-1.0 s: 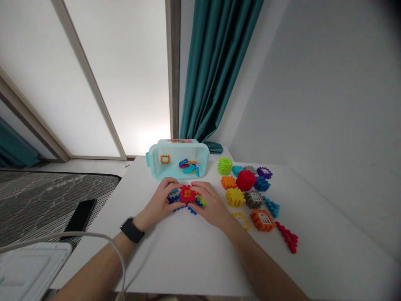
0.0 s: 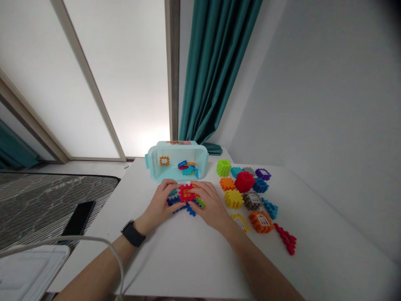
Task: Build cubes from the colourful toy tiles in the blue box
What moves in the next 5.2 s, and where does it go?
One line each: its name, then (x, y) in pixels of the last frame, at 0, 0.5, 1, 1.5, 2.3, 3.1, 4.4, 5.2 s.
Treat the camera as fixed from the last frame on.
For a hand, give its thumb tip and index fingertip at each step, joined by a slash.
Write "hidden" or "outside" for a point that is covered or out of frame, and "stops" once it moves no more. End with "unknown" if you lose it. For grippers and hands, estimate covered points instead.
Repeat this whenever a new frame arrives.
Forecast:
red square window tile: (187, 194) (191, 190) (207, 187) (242, 178) (246, 176) stops
solid orange square tile: (195, 189) (195, 189) (195, 189) (195, 189) (195, 189) (195, 189) (200, 190) (187, 195)
left hand: (185, 203)/(182, 188) (189, 199)/(188, 185) (205, 196)/(203, 183) (237, 184)/(237, 175) (240, 177)/(238, 175) (239, 177)/(239, 176) (193, 191)/(195, 192) (184, 202)/(184, 197)
right hand: (191, 201)/(188, 194) (196, 198)/(193, 188) (211, 195)/(208, 186) (248, 185)/(246, 176) (254, 181)/(251, 176) (254, 181)/(249, 174) (211, 190)/(206, 186) (194, 201)/(188, 193)

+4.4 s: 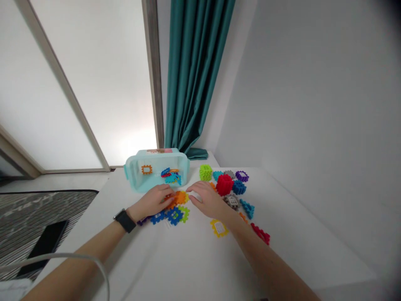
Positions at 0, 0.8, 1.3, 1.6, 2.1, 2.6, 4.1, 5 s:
solid orange square tile: (179, 198) (167, 204) (164, 201) (160, 199) (160, 200) (168, 199) (165, 204) (165, 205)
left hand: (174, 199)/(176, 200) (165, 211)/(166, 206) (161, 204)/(162, 206) (157, 203)/(160, 199) (159, 203)/(164, 193) (159, 205)/(158, 186) (162, 213)/(162, 197) (162, 213)/(162, 198)
right hand: (190, 197)/(186, 194) (175, 210)/(170, 201) (176, 210)/(169, 196) (175, 210)/(166, 195) (173, 210)/(163, 199) (175, 208)/(171, 200) (171, 212)/(169, 195) (171, 213)/(169, 194)

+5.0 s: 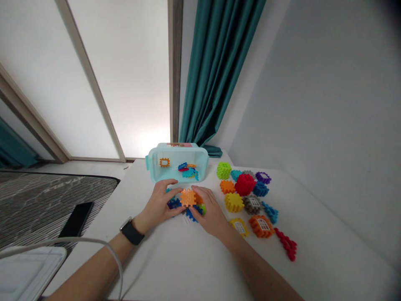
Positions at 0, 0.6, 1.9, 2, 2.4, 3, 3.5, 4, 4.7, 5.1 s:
solid orange square tile: (188, 198) (186, 199) (190, 198) (190, 199) (190, 200) (186, 201) (187, 199) (190, 199) (196, 191) (217, 184)
left hand: (183, 206)/(183, 191) (182, 206)/(184, 192) (187, 209)/(186, 195) (187, 210)/(187, 196) (188, 210)/(186, 197) (184, 210)/(182, 197) (185, 208)/(183, 192) (182, 206)/(184, 192) (191, 200)/(191, 187) (214, 192)/(213, 181)
right hand: (192, 207)/(191, 188) (193, 209)/(189, 193) (191, 207)/(191, 206) (190, 209)/(190, 207) (190, 210)/(186, 207) (192, 209)/(188, 205) (195, 206)/(192, 204) (199, 205)/(194, 203) (220, 197)/(210, 189) (255, 183)/(249, 177)

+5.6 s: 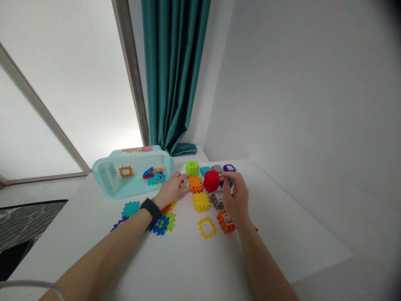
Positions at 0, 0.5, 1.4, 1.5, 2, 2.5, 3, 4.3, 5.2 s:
blue square window tile: hidden hidden hidden hidden hidden (136, 226) (135, 223) (138, 219) (145, 212)
left hand: (191, 189)/(189, 180) (193, 190)/(191, 181) (192, 192)/(190, 182) (191, 192)/(189, 182) (172, 197)/(175, 192) (143, 213)/(147, 207) (137, 236)/(137, 217) (139, 231)/(143, 212) (141, 222)/(141, 204)
right hand: (227, 181)/(222, 176) (226, 181)/(221, 176) (224, 181)/(220, 176) (223, 182)/(218, 177) (195, 200)/(185, 197) (168, 223)/(158, 225) (160, 223)/(154, 223) (152, 226)/(144, 213) (155, 219)/(146, 209)

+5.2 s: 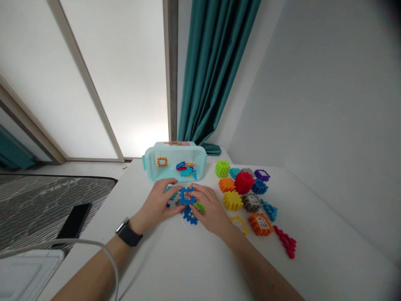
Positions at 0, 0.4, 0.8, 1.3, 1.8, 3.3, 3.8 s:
right hand: (193, 205)/(187, 195) (193, 206)/(186, 195) (192, 200)/(191, 193) (192, 197)/(189, 198) (195, 196)/(196, 197) (194, 203)/(189, 194) (194, 204)/(190, 196)

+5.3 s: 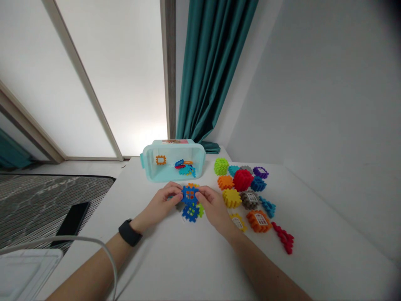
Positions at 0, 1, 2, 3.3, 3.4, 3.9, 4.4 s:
blue square window tile: (190, 195) (189, 196) (188, 195) (253, 192) (260, 190) (265, 180) (259, 179)
left hand: (183, 194)/(182, 202) (184, 200)/(187, 195) (183, 204)/(182, 187) (249, 203)/(247, 186) (254, 200)/(253, 184) (250, 185)/(254, 179) (247, 186)/(251, 181)
right hand: (195, 193)/(193, 195) (197, 198)/(192, 197) (191, 203)/(184, 197) (259, 202)/(253, 193) (265, 199)/(260, 191) (272, 187)/(269, 177) (264, 186)/(261, 176)

